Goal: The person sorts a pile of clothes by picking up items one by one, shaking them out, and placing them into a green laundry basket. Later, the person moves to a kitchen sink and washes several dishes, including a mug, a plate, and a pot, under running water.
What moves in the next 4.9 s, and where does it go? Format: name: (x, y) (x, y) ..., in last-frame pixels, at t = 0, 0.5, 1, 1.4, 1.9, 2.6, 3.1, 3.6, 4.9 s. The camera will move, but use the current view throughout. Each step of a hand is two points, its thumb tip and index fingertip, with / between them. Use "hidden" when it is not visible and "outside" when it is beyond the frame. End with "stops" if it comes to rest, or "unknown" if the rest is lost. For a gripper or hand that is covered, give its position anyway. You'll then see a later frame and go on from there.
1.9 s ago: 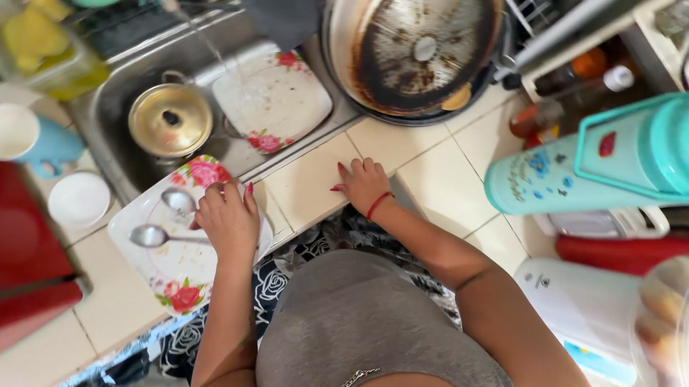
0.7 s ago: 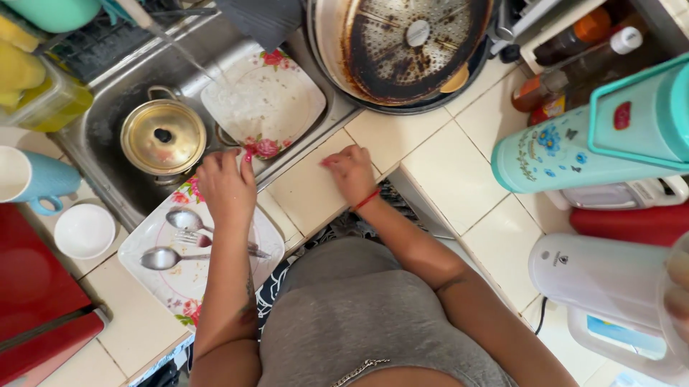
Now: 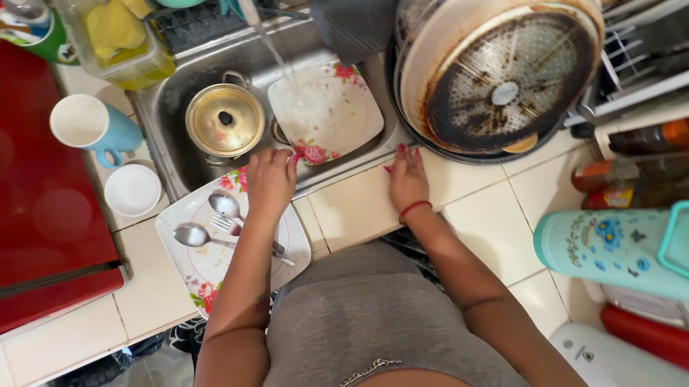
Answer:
white square plate with roses: (325, 113) (328, 115) (318, 99) (271, 98) (325, 74) (350, 129) (297, 185) (236, 235) (197, 257)
bunch of metal spoons and fork: (221, 227) (221, 227) (221, 227) (221, 227) (221, 227) (221, 216) (205, 236) (227, 228) (191, 239)
gold pot lid with black knob: (225, 119) (225, 119) (225, 119) (225, 119) (225, 119) (225, 119) (225, 119) (225, 119) (283, 109)
left hand: (292, 162)/(290, 154) (302, 143)/(300, 144) (283, 115)/(280, 118) (245, 135)/(221, 123) (222, 167)/(220, 165) (259, 221)/(231, 218) (225, 251)/(199, 248) (240, 249)/(228, 243) (215, 138)/(200, 130)
right hand: (395, 166)/(398, 154) (292, 71)/(288, 71) (283, 90)/(280, 78) (311, 100)/(321, 82) (367, 72)/(359, 42) (409, 136)/(410, 105) (354, 172)/(347, 146) (304, 219)/(294, 196) (293, 111)/(297, 104)

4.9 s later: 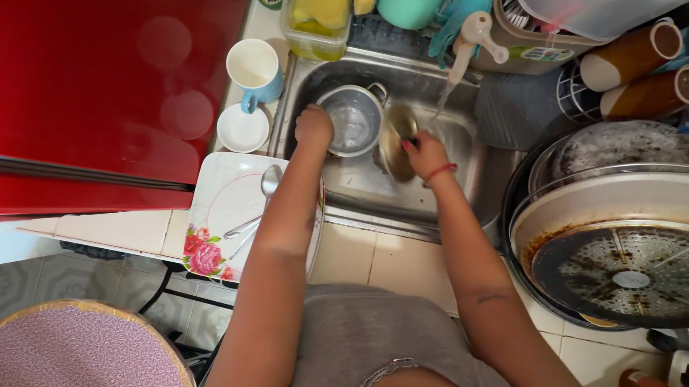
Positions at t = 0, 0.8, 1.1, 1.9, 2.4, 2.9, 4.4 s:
small metal pot with two handles: (349, 120) (368, 119) (407, 126) (415, 132) (403, 136) (402, 135) (391, 141)
gold pot lid with black knob: (401, 143) (437, 186) stops
white plastic faucet handle: (490, 44) (490, 44) (490, 44) (490, 44) (490, 44) (475, 42) (476, 46)
left hand: (323, 125)/(315, 111) (341, 117)/(333, 108) (377, 133)/(371, 109) (382, 136)/(381, 108) (374, 138)/(374, 110) (370, 139)/(371, 110) (358, 146)/(359, 117)
right hand: (404, 146)/(410, 141) (418, 150)/(419, 141) (412, 117)/(414, 110) (409, 152)/(405, 145) (441, 94)/(444, 82) (449, 63)/(477, 73) (391, 167)/(402, 162)

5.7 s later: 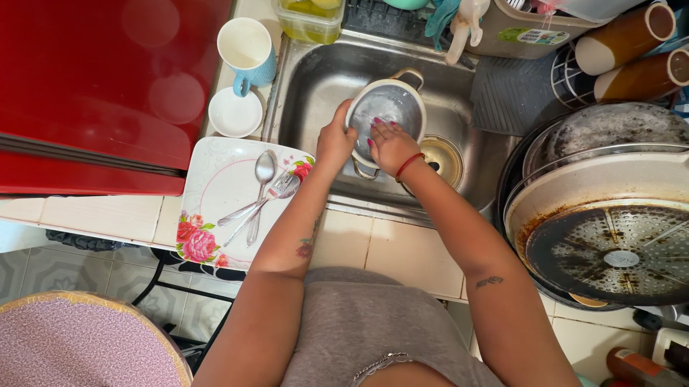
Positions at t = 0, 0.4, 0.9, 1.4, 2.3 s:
right hand: (372, 144)/(373, 131) (378, 152)/(387, 151) (376, 152)/(391, 150) (360, 132)/(349, 131) (410, 133)/(412, 132)

